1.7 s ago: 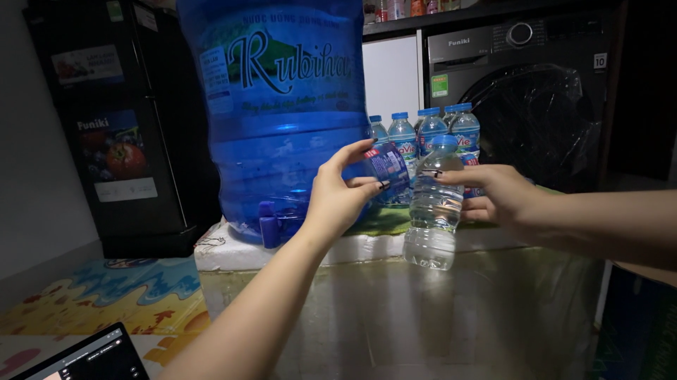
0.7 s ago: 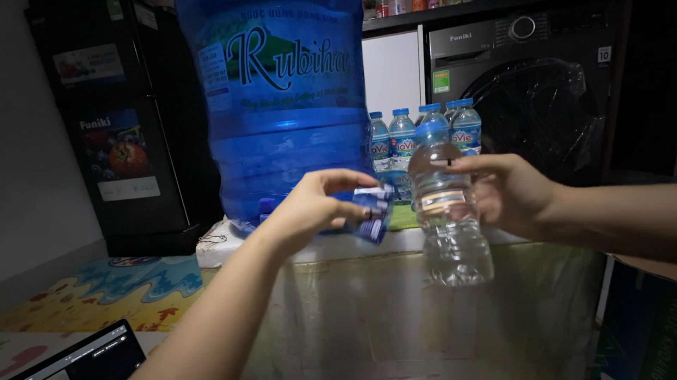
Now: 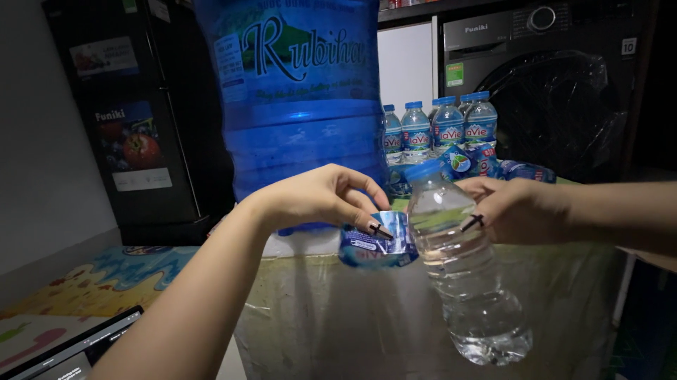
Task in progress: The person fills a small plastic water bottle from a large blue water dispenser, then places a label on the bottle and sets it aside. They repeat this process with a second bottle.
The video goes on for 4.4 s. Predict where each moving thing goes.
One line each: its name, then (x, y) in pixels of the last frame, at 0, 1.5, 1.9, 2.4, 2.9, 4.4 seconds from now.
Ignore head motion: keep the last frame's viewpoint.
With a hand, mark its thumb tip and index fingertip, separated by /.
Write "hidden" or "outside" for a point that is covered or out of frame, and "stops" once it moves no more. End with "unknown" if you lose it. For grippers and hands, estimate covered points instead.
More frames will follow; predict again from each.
small clear water bottle: (465, 266) (465, 257) (464, 214) (450, 203) (429, 202) (413, 231)
blue LaVie bottle label: (378, 240) (371, 236) (399, 244) (407, 181) (462, 174) (455, 232)
left hand: (374, 224)/(388, 212) (323, 208)/(330, 212) (314, 211)/(344, 183) (478, 249)/(437, 236) (461, 242)/(446, 207) (400, 204)/(399, 225)
right hand: (476, 223)/(424, 223) (481, 213)/(445, 212) (481, 175)/(447, 170) (460, 170)/(432, 169) (475, 158)/(465, 153) (440, 209)/(424, 174)

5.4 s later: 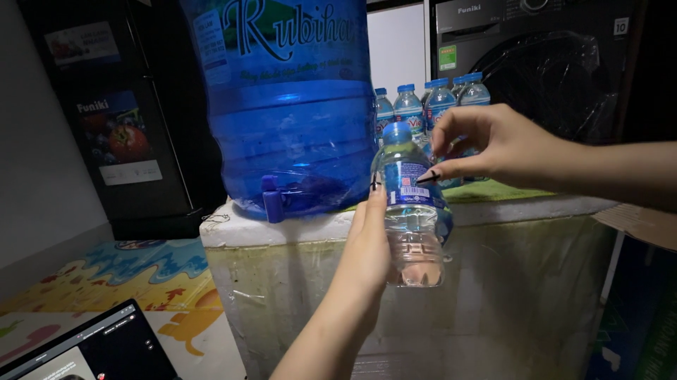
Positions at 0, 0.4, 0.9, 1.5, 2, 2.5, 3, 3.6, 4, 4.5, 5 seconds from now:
small clear water bottle: (408, 207) (402, 213) (406, 201) (423, 194) (421, 190) (427, 183) (435, 175) (438, 175) (438, 175) (434, 177) (433, 180)
blue LaVie bottle label: (415, 186) (404, 190) (406, 181) (421, 177) (418, 172) (421, 164) (425, 154) (435, 152) (436, 151) (430, 152) (433, 155)
left hand: (373, 187)/(396, 188) (369, 195)/(388, 195) (375, 184)/(392, 194) (397, 180)/(408, 194) (394, 179)/(400, 189) (389, 168)/(405, 179) (424, 177)/(385, 155) (446, 191)/(416, 135) (442, 189)/(428, 124) (444, 186)/(404, 121) (446, 195)/(434, 137)
right hand: (436, 176)/(435, 158) (427, 183)/(433, 195) (441, 175)/(430, 187) (444, 183)/(416, 197) (439, 177)/(422, 198) (440, 167)/(422, 182) (450, 154)/(432, 165) (453, 153)/(431, 158) (454, 153)/(433, 158) (448, 159)/(427, 162) (448, 162)/(427, 168)

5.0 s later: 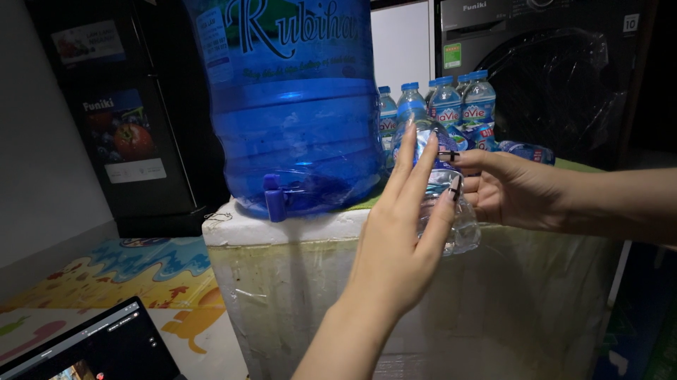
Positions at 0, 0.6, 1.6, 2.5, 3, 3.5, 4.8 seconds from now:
small clear water bottle: (437, 179) (433, 183) (433, 195) (432, 195) (430, 198) (424, 194) (421, 169)
blue LaVie bottle label: (437, 154) (428, 157) (432, 175) (431, 177) (431, 178) (426, 176) (405, 145)
left hand: (451, 196)/(438, 135) (447, 206)/(442, 148) (406, 157)/(433, 167) (426, 164)/(435, 166) (431, 156)/(434, 161) (408, 155)/(422, 175) (416, 209)/(453, 181)
right hand: (452, 162)/(431, 167) (454, 170)/(430, 173) (441, 167)/(424, 176) (437, 167)/(422, 182) (437, 165)/(420, 186) (441, 164)/(413, 183) (466, 179)/(417, 209)

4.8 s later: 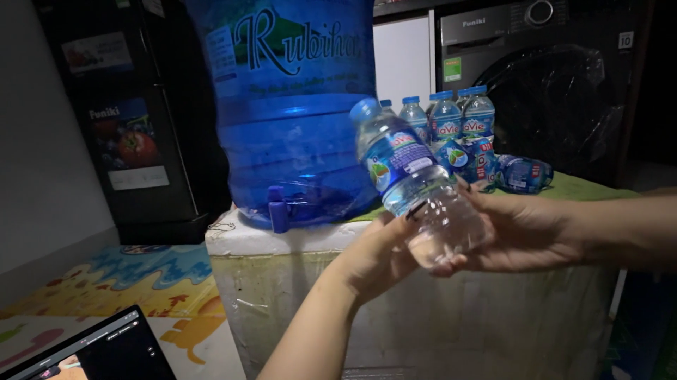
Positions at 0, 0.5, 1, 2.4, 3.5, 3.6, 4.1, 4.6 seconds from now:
small clear water bottle: (417, 185) (419, 148) (568, 107) (557, 85) (527, 114) (543, 117) stops
blue LaVie bottle label: (401, 161) (423, 137) (629, 74) (561, 78) (532, 113) (561, 114) stops
open LaVie cardboard box: (645, 301) (645, 301) (645, 301) (645, 301) (645, 301) (645, 301) (645, 301) outside
left hand: (413, 222)/(450, 194) (458, 177)/(441, 189) (577, 148)/(487, 176) (560, 153)/(548, 150) (545, 157)/(544, 149) (553, 162)/(548, 154) (676, 156)/(665, 158) outside
right hand: (463, 192)/(415, 220) (472, 191)/(435, 201) (526, 206)/(502, 190) (542, 143)/(555, 124) (531, 158)/(541, 137) (555, 159)/(558, 139) outside outside

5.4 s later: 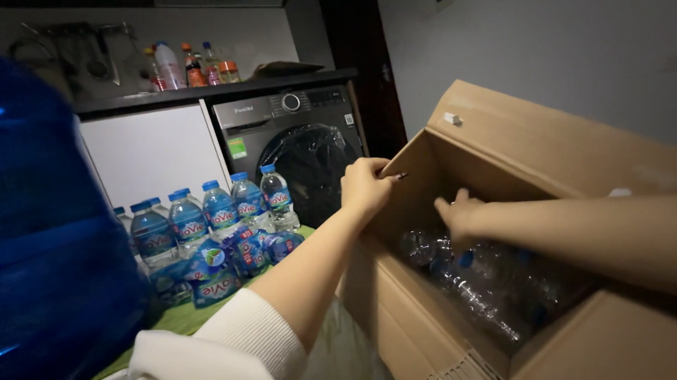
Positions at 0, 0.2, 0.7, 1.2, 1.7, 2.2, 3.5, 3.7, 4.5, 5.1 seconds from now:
small clear water bottle: hidden hidden hidden hidden (543, 268) (419, 198) (116, 366) (129, 369) outside outside
blue bottle cap: hidden hidden hidden hidden (505, 277) (363, 173) (67, 282) (75, 293) (72, 325) hidden
open LaVie cardboard box: (508, 264) (493, 253) (493, 264) (492, 267) (505, 283) (488, 287) hidden hidden hidden hidden
left hand: (398, 178)/(399, 167) (384, 169)/(386, 155) (395, 190)/(395, 179) (390, 199)/(395, 191) (394, 231)/(389, 225) (351, 176)/(375, 175) (87, 278)/(87, 265) (84, 284)/(98, 289) (75, 310)/(121, 296) (127, 272)/(85, 323)
right hand: (461, 260)/(440, 202) (431, 237)/(452, 191) (447, 257)/(426, 217) (475, 266)/(453, 250) (593, 244)/(572, 247) (469, 197)/(419, 190) (96, 354)/(117, 332) (125, 349)/(119, 338) outside outside

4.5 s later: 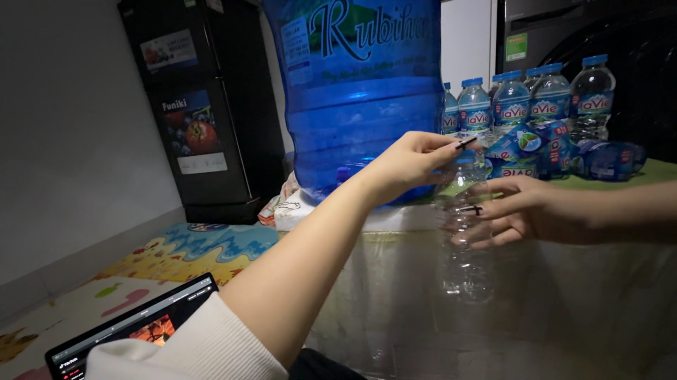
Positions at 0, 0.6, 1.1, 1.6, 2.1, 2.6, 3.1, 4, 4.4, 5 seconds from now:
small clear water bottle: (469, 232) (486, 262) (491, 258) (498, 257) (423, 276) (358, 281) (349, 268) (356, 265) stops
blue bottle cap: (465, 154) hidden hidden hidden (457, 189) stops
left hand: (464, 145)/(485, 149) (484, 133)/(455, 160) (454, 181)/(462, 176) (459, 191)/(462, 196) (399, 151)/(409, 146) (311, 161)/(327, 163) (345, 166)/(345, 163) (352, 158)/(352, 163) stops
right hand: (476, 213)/(446, 207) (486, 242)/(480, 229) (502, 236)/(474, 231) (516, 227)/(470, 233) (430, 265)/(413, 255) (354, 268)/(352, 254) (346, 254)/(346, 242) (355, 250)/(352, 238) stops

